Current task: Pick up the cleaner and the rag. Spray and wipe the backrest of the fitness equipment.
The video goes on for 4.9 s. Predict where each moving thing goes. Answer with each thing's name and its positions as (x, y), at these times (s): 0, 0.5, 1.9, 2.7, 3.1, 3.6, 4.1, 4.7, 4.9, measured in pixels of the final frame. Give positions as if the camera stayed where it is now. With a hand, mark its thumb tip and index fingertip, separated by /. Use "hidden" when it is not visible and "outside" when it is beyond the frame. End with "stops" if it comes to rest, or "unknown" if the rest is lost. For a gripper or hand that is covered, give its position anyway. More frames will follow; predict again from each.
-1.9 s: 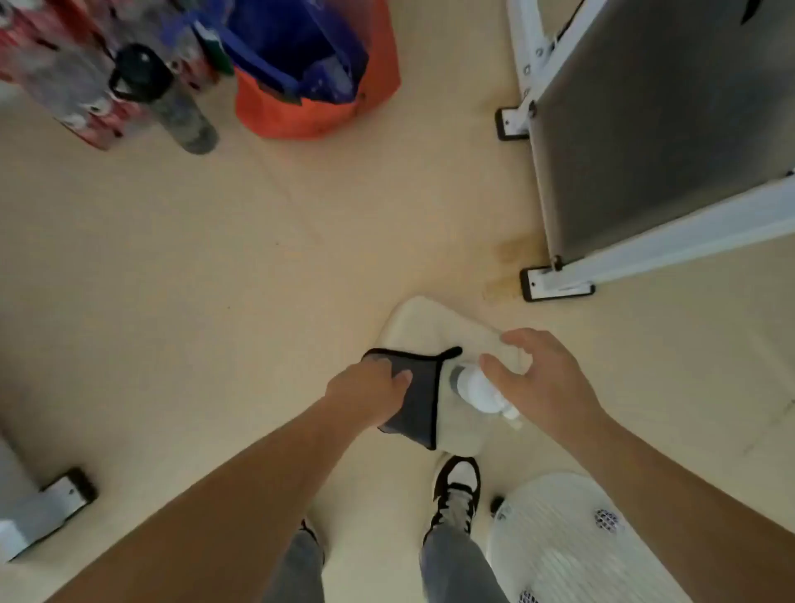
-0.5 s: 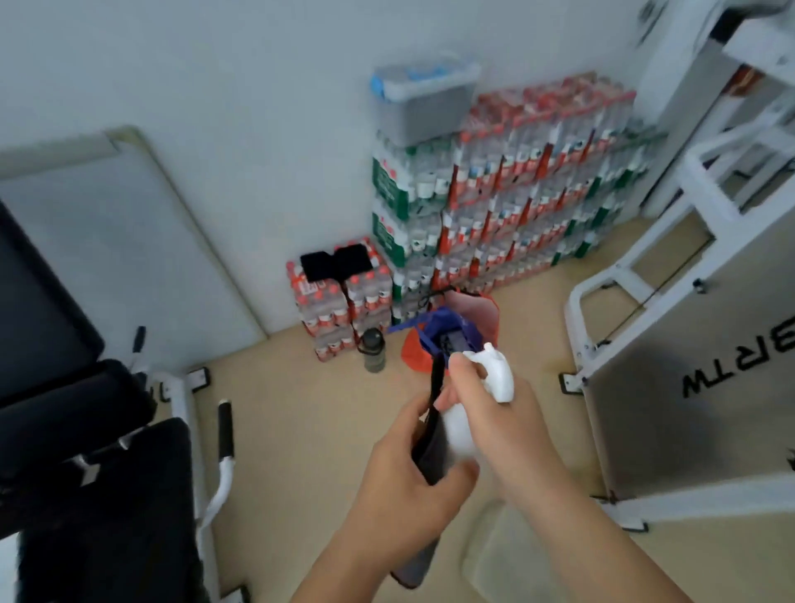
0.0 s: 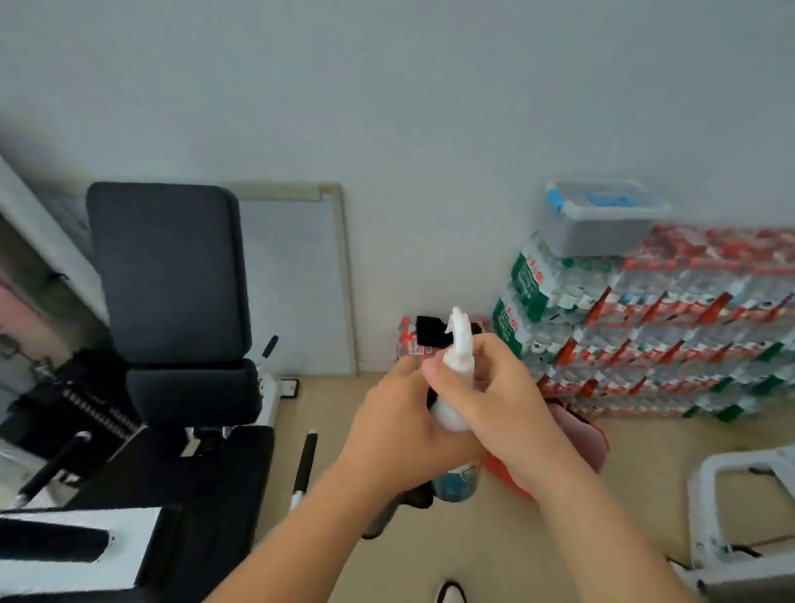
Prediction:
white and teal spray bottle: (456, 420) (360, 308) (249, 222) (256, 205) (248, 190) (243, 196) (228, 206) (215, 233) (208, 234)
yellow and gray rag: (404, 500) (323, 390) (180, 223) (195, 214) (196, 210) (175, 208) (178, 250) (224, 343) (160, 269)
left hand: (488, 432)/(477, 386) (368, 330)/(334, 318) (133, 216)/(153, 207) (228, 217)/(229, 206) (221, 206)/(180, 200) (190, 191)/(147, 190) (181, 236)/(145, 252) (212, 345)/(205, 368) (160, 254)/(130, 274)
right hand: (425, 360)/(436, 359) (345, 276)/(342, 273) (209, 218)/(214, 216) (224, 204)/(227, 199) (219, 187)/(220, 178) (206, 192)/(211, 186) (190, 201)/(195, 199) (180, 231)/(178, 225) (173, 237)/(173, 231)

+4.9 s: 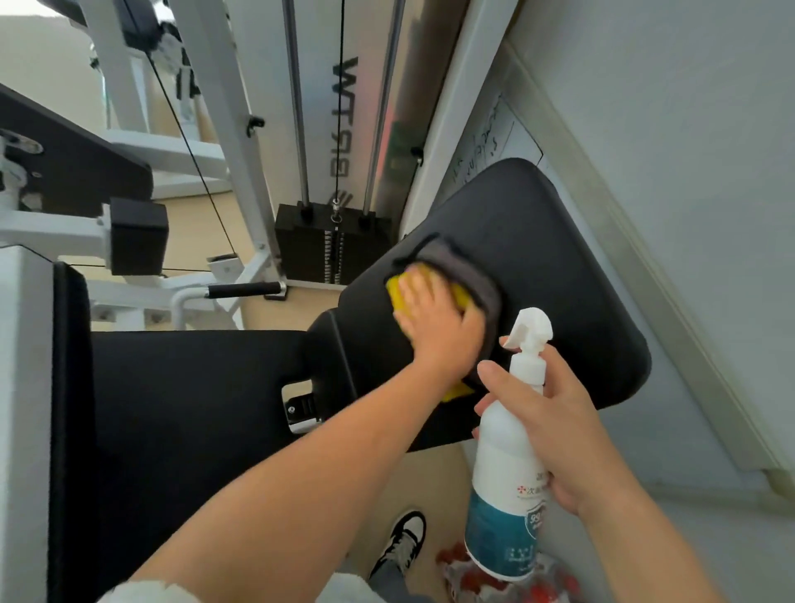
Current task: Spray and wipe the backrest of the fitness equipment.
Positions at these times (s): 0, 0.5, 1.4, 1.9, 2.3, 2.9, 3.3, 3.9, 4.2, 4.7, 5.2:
white and teal spray bottle: (512, 458) (530, 445) outside (761, 523) outside outside (768, 380) (773, 380) (748, 368) (750, 416) (745, 546)
yellow and gray rag: (445, 305) (406, 394) (544, 252) (539, 256) (621, 334) (620, 336) (523, 237) (577, 234) (527, 223) (389, 384) (540, 296)
left hand: (463, 297)/(420, 270) (399, 377)/(368, 358) (590, 225)/(566, 193) (577, 224)/(527, 183) (673, 393)/(665, 363) (688, 383)/(658, 323) (563, 170)/(542, 198) (597, 275)/(542, 215) (555, 209)/(524, 168) (395, 357)/(364, 351) (543, 327)/(521, 282)
right hand: (479, 366)/(495, 346) (498, 354)/(510, 333) (737, 403)/(691, 397) (710, 407)/(652, 412) outside/(718, 398) outside/(738, 341) (729, 263)/(691, 271) (741, 255)/(683, 258) (716, 243)/(644, 245) (725, 298)/(653, 288) (727, 428)/(675, 415)

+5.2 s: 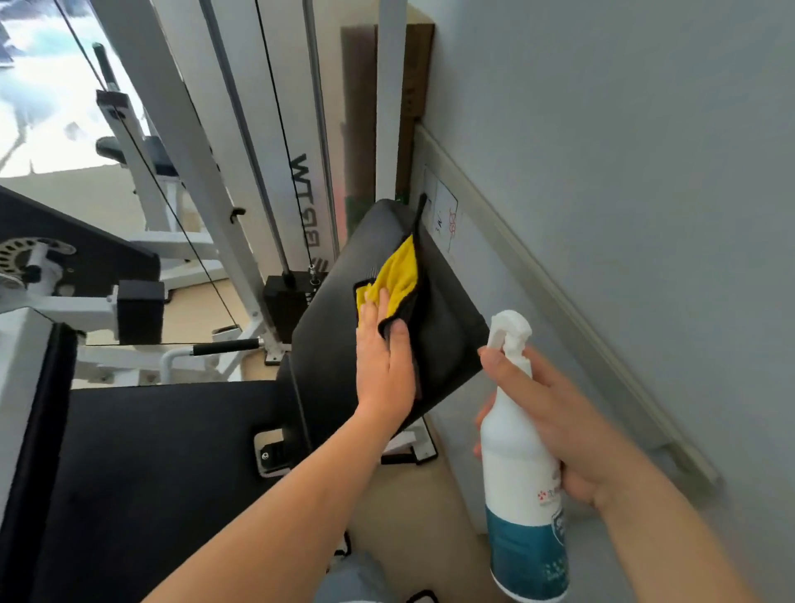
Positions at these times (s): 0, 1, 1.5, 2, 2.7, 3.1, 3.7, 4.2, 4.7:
white and teal spray bottle: (522, 466) (407, 522) (395, 512) (421, 557) (377, 594) outside outside (410, 547) (469, 271)
yellow and gray rag: (395, 296) (382, 311) (405, 306) (450, 337) (439, 404) (359, 443) (319, 485) (330, 469) (318, 294)
left hand: (399, 319)/(381, 287) (399, 332)/(399, 309) (406, 331)/(408, 309) (468, 402)/(494, 357) (415, 420)/(455, 398) (326, 449)/(364, 449) (303, 516)/(324, 501) (302, 406)/(316, 414) (292, 256)/(305, 254)
right hand: (478, 358)/(480, 368) (429, 433)/(438, 421) (416, 426)/(418, 414) (448, 469)/(446, 451) (405, 494)/(407, 479) (387, 510)/(387, 514) (373, 527)/(377, 519) (352, 415)/(371, 388) (404, 181)/(410, 203)

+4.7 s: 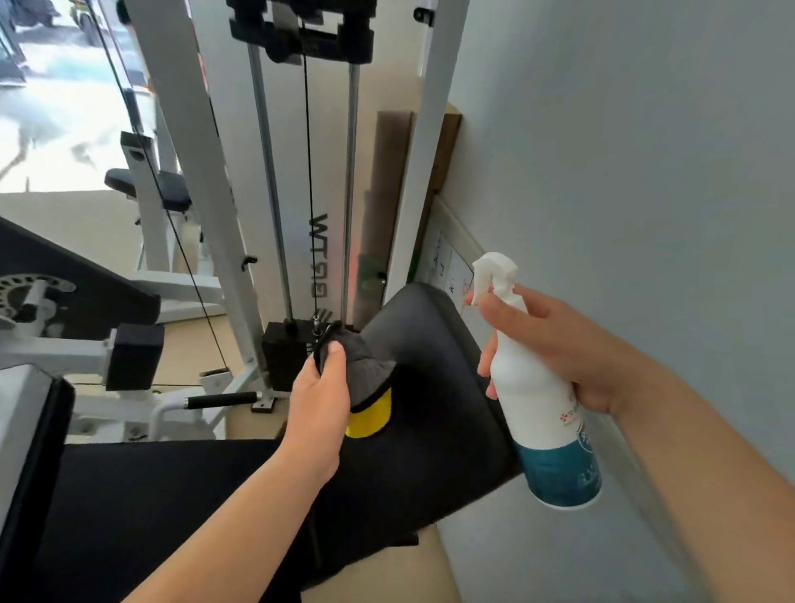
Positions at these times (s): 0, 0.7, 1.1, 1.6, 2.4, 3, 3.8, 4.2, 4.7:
white and teal spray bottle: (537, 395) (510, 289) (519, 287) (507, 290) (487, 283) (381, 280) (385, 278) (378, 238) (397, 244)
yellow and gray rag: (358, 383) (371, 325) (372, 301) (375, 297) (387, 320) (339, 364) (328, 370) (363, 318) (364, 482)
left hand: (335, 343)/(346, 339) (353, 286)/(368, 288) (365, 263)/(380, 273) (364, 260)/(380, 264) (400, 278)/(404, 310) (347, 335)/(346, 361) (342, 342)/(344, 366) (391, 317)/(384, 295) (391, 471)/(377, 439)
right hand: (480, 306)/(468, 310) (445, 250)/(441, 282) (450, 262)/(458, 306) (443, 262)/(455, 311) (440, 238)/(438, 271) (339, 261)/(339, 266) (350, 255)/(344, 255) (344, 203)/(337, 199) (342, 176)/(342, 172)

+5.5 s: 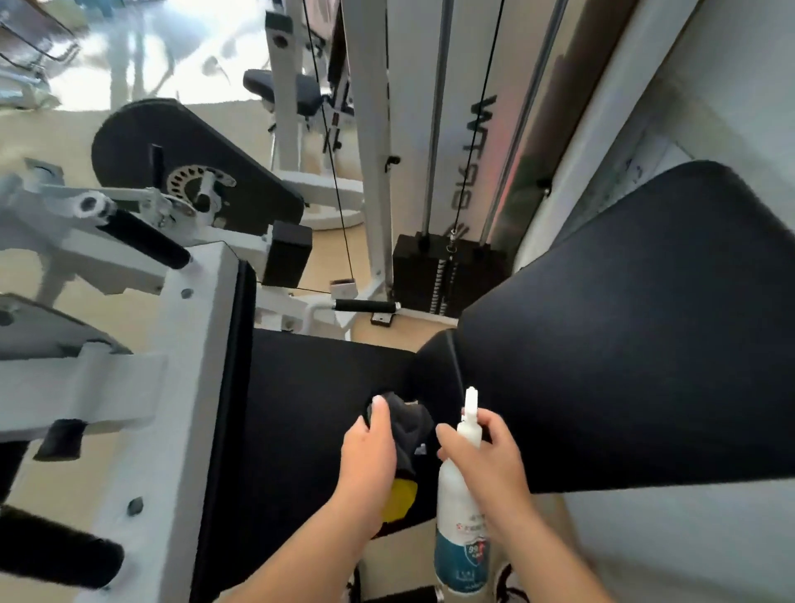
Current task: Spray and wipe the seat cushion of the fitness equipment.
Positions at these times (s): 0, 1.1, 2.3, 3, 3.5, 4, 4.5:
white and teal spray bottle: (462, 504) (426, 531) (478, 540) (513, 588) (504, 597) (479, 584) outside
yellow and gray rag: (400, 454) (419, 427) (426, 371) (449, 444) (439, 525) (430, 545) (508, 509)
left hand: (377, 398)/(385, 410) (417, 418)/(427, 416) (448, 345)/(432, 329) (474, 438)/(455, 406) (416, 499)/(417, 499) (410, 505)/(417, 507) (486, 523)/(514, 499)
right hand: (436, 433)/(452, 418) (424, 469)/(431, 477) (461, 499)/(468, 515) (488, 538)/(501, 535) (481, 541)/(496, 519) (458, 528)/(469, 512) (495, 553)/(506, 536)

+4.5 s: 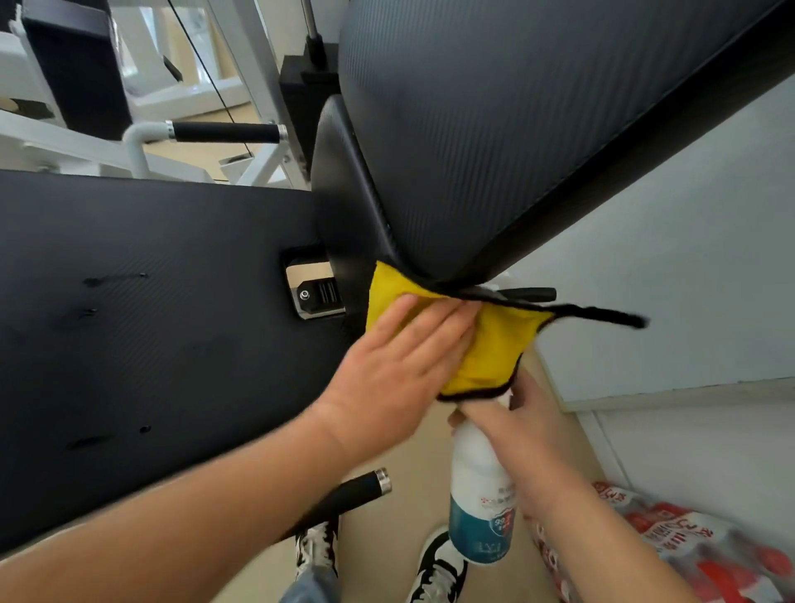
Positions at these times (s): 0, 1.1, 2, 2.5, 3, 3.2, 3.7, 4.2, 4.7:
white and teal spray bottle: (482, 472) (493, 482) outside outside (379, 45) (392, 45) (388, 48) (382, 53) (369, 62)
yellow and gray rag: (457, 333) (365, 368) (212, 149) (209, 99) (254, 142) (278, 135) (282, 111) (314, 160) (300, 155)
left hand: (425, 362)/(464, 316) (335, 396)/(365, 381) (163, 117)/(187, 99) (165, 83)/(181, 64) (223, 130)/(231, 114) (250, 122)/(259, 106) (263, 103)/(273, 86) (320, 149)/(333, 167) (318, 140)/(333, 143)
right hand: (446, 402)/(461, 377) (451, 419)/(458, 379) outside outside (361, 75)/(359, 127) (375, 76)/(380, 127) (357, 80)/(357, 125) (345, 78)/(343, 119) (324, 81)/(322, 120)

